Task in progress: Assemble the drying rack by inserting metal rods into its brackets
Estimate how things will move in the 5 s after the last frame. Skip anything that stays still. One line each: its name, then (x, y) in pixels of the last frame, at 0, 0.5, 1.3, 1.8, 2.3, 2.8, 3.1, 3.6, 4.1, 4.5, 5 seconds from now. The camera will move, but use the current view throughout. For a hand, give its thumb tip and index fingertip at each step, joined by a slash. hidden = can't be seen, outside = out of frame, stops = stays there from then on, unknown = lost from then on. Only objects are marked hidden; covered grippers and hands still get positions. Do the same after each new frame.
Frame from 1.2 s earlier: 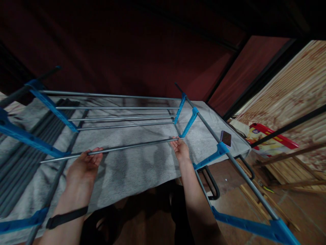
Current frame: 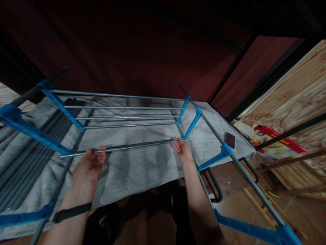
gray metal rod: (138, 145) (138, 145) (142, 147) (142, 147) (145, 147) (145, 146) (145, 146) (145, 146) (145, 147) stops
left hand: (91, 151)/(95, 150) (106, 151)/(106, 150) (112, 150)/(113, 149) (112, 150)/(112, 149) (107, 152)/(107, 150) (95, 154)/(94, 152) (91, 154)/(91, 152) (93, 153)/(94, 151) (109, 151)/(109, 150) (116, 151)/(117, 149) (119, 151)/(119, 149)
right hand: (178, 140)/(180, 140) (178, 139)/(179, 140) (174, 141)/(175, 140) (172, 143)/(173, 142) (174, 142)/(174, 141) (176, 141)/(176, 141) (177, 141)/(177, 140) (176, 141)/(176, 141) (173, 141)/(174, 141) stops

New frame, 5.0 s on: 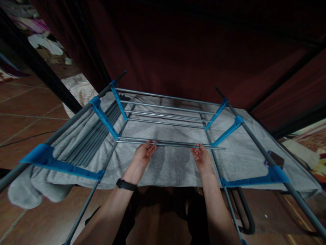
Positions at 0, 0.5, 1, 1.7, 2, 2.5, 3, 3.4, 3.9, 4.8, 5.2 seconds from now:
gray metal rod: (171, 145) (170, 146) (170, 146) (170, 146) (170, 146) (170, 145) (158, 138) (152, 129) (155, 137) (160, 147) (167, 147)
left hand: (151, 143)/(151, 141) (152, 143)/(152, 142) (152, 143)/(152, 143) (152, 143)/(152, 142) (152, 144)/(152, 143) (152, 143)/(152, 142) (164, 139)/(161, 133) (165, 134)/(159, 119) unknown
right hand: (199, 145)/(199, 145) (198, 145)/(198, 145) (198, 145)/(198, 146) (198, 145)/(198, 145) (198, 145)/(198, 146) (198, 145)/(198, 146) (193, 143)/(192, 145) (190, 142)/(184, 146) (191, 145)/(190, 145) (193, 145)/(193, 143) (196, 143)/(198, 146)

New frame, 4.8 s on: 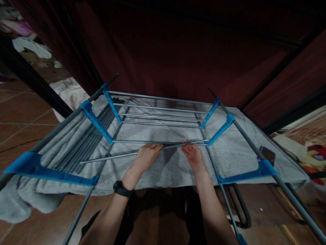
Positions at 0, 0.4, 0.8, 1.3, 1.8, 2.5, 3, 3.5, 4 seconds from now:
gray metal rod: (155, 149) (162, 149) (164, 149) (161, 149) (160, 148) (159, 147) (159, 146) (161, 149) (164, 152)
left hand: (161, 153)/(161, 147) (154, 153)/(158, 151) (149, 153)/(152, 150) (149, 152)/(149, 151) (149, 151)/(151, 148) (148, 149)/(148, 148) (150, 149)/(150, 148) (155, 152)/(155, 151) (156, 153)/(162, 150)
right hand: (188, 145)/(188, 142) (192, 143)/(193, 146) (194, 143)/(196, 146) (195, 144)/(195, 144) (196, 144)/(196, 144) (197, 142)/(197, 143) (198, 141)/(198, 141) (202, 145)/(202, 145) (207, 149)/(207, 148)

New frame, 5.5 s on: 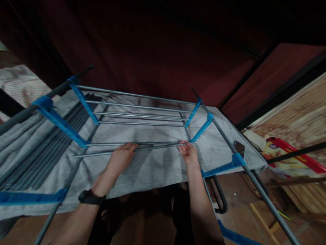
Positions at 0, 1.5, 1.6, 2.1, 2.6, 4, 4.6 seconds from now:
gray metal rod: (145, 148) (145, 145) (145, 145) (145, 145) (147, 148) (147, 175) (147, 173)
left hand: (132, 151)/(137, 147) (129, 150)/(129, 148) (128, 150)/(129, 148) (129, 149)/(130, 147) (116, 155)/(116, 147) (82, 180)/(74, 181) (74, 184)/(74, 182)
right hand: (185, 143)/(186, 142) (185, 140)/(185, 140) (186, 140)/(185, 140) (184, 140)/(185, 140) (190, 148)/(191, 148) (190, 167)/(191, 166) (194, 163)/(193, 166)

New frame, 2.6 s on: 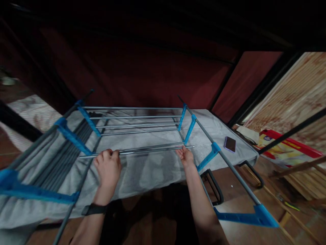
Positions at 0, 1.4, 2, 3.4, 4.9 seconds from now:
gray metal rod: (144, 151) (146, 175) (146, 173) (144, 170) (147, 169)
left hand: (118, 159)/(118, 153) (92, 183)/(85, 185) (85, 188)/(85, 186) (94, 180)/(91, 181) (97, 178)/(97, 179)
right hand: (183, 148)/(183, 147) (184, 164)/(185, 163) (187, 160)/(187, 163) (189, 158)/(190, 161) (181, 161)/(185, 163)

